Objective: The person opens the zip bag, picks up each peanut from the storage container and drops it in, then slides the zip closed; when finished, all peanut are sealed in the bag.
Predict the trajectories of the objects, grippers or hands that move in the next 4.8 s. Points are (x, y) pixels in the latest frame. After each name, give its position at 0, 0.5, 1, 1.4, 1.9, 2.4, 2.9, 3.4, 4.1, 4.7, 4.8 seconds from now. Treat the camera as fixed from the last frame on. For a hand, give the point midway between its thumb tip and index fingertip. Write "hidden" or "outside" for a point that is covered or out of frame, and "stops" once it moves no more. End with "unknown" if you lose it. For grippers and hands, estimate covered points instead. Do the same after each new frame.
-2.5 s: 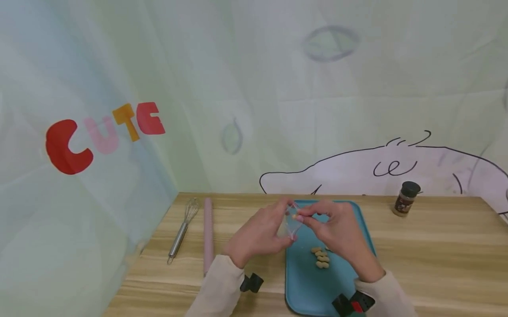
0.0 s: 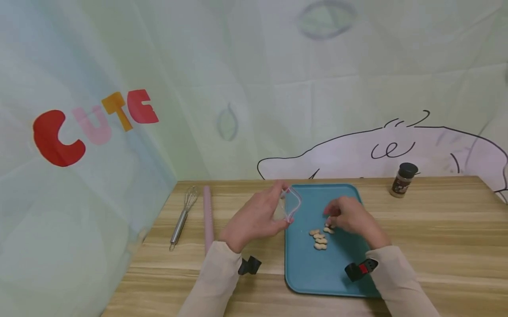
peanut in shell: (329, 221) (322, 207) (312, 193) (309, 193) (303, 200) hidden hidden hidden hidden hidden hidden
peanut in shell: (335, 224) (335, 224) (335, 224) (335, 224) (335, 224) (335, 224) (335, 224) (335, 224) (335, 225) (333, 217) (332, 213)
right hand: (316, 218) (311, 204) (304, 192) (302, 191) (295, 198) (297, 197) (312, 202) (318, 216) (323, 222) (322, 216) (320, 212)

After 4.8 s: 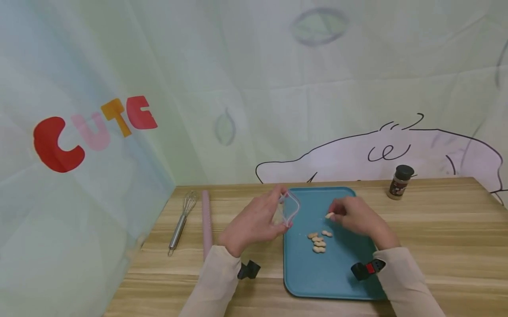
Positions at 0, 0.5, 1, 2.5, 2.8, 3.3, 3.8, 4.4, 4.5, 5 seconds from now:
peanut in shell: (329, 215) (324, 201) (309, 201) hidden hidden hidden hidden hidden hidden hidden
peanut in shell: (327, 233) (327, 233) (327, 233) (327, 233) (327, 233) (327, 233) (326, 233) (326, 232) (326, 228) (318, 208)
right hand: (318, 215) (313, 201) (298, 201) (296, 210) (298, 216) (308, 221) (314, 230) (315, 230) (315, 227) (310, 207)

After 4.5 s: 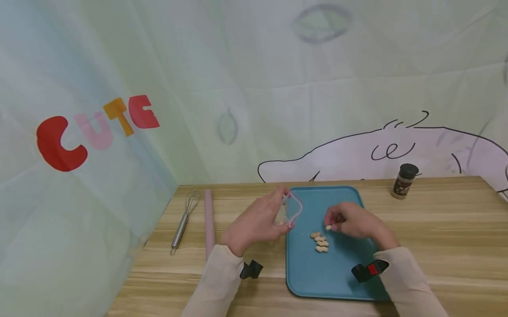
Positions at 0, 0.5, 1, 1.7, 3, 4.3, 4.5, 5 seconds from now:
peanut in shell: (329, 227) (320, 207) (305, 205) (302, 206) hidden hidden hidden hidden
peanut in shell: (315, 235) (315, 235) (315, 235) (315, 235) (315, 235) (315, 234) (317, 232) (315, 215)
right hand: (318, 226) (312, 206) (296, 206) (293, 206) (302, 200) (308, 231) (309, 230) (308, 214)

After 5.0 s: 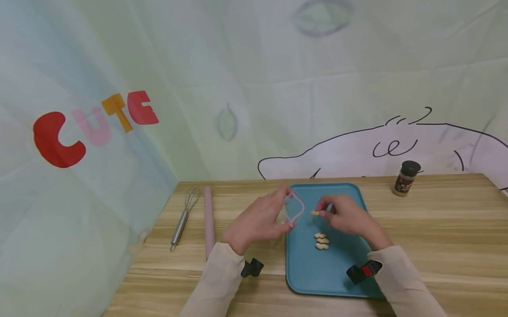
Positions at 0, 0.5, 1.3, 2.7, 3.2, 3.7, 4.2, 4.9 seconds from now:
peanut in shell: (315, 213) (310, 197) hidden hidden hidden hidden hidden hidden
peanut in shell: (320, 235) (320, 235) (320, 235) (320, 235) (318, 235) (313, 205) (298, 198) hidden
right hand: (308, 212) (303, 199) (297, 203) (311, 232) (312, 234) (306, 209) (292, 201) (291, 201)

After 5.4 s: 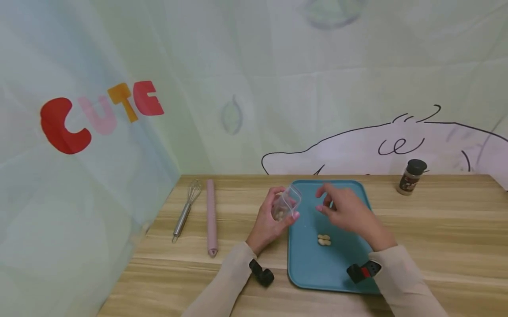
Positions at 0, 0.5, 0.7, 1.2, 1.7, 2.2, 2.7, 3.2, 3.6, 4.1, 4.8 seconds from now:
peanut in shell: (324, 237) (322, 236) (322, 235) (320, 217) (306, 198) (297, 197) hidden hidden hidden hidden hidden
peanut in shell: (325, 242) (325, 242) (325, 242) (325, 242) (325, 242) (325, 242) (325, 242) (325, 242) (325, 242) (322, 241) (316, 211)
right hand: (306, 203) (314, 234) (314, 233) (311, 217) (298, 198) (290, 197) (293, 194) (305, 206) (310, 229) (311, 239) (303, 210)

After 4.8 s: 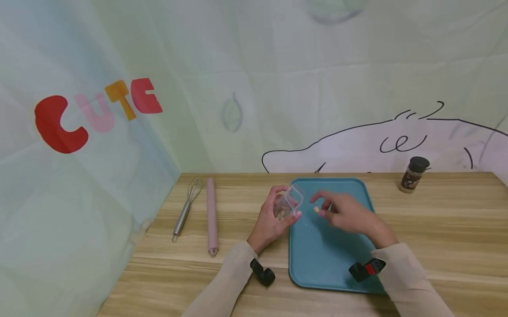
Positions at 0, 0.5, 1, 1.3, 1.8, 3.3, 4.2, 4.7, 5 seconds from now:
clear zip bag: (288, 203) (289, 203) (288, 203) (289, 203) (290, 201) (313, 202) (317, 191) (308, 191) (317, 195)
peanut in shell: (317, 210) (310, 192) (300, 198) hidden hidden hidden hidden hidden hidden
left hand: (286, 200) (286, 200) (286, 200) (286, 200) (289, 198) (309, 183) (292, 173) (288, 172) (297, 177)
right hand: (304, 208) (299, 194) (294, 194) (294, 194) (299, 187) (317, 178) (324, 169) (315, 176) (320, 178)

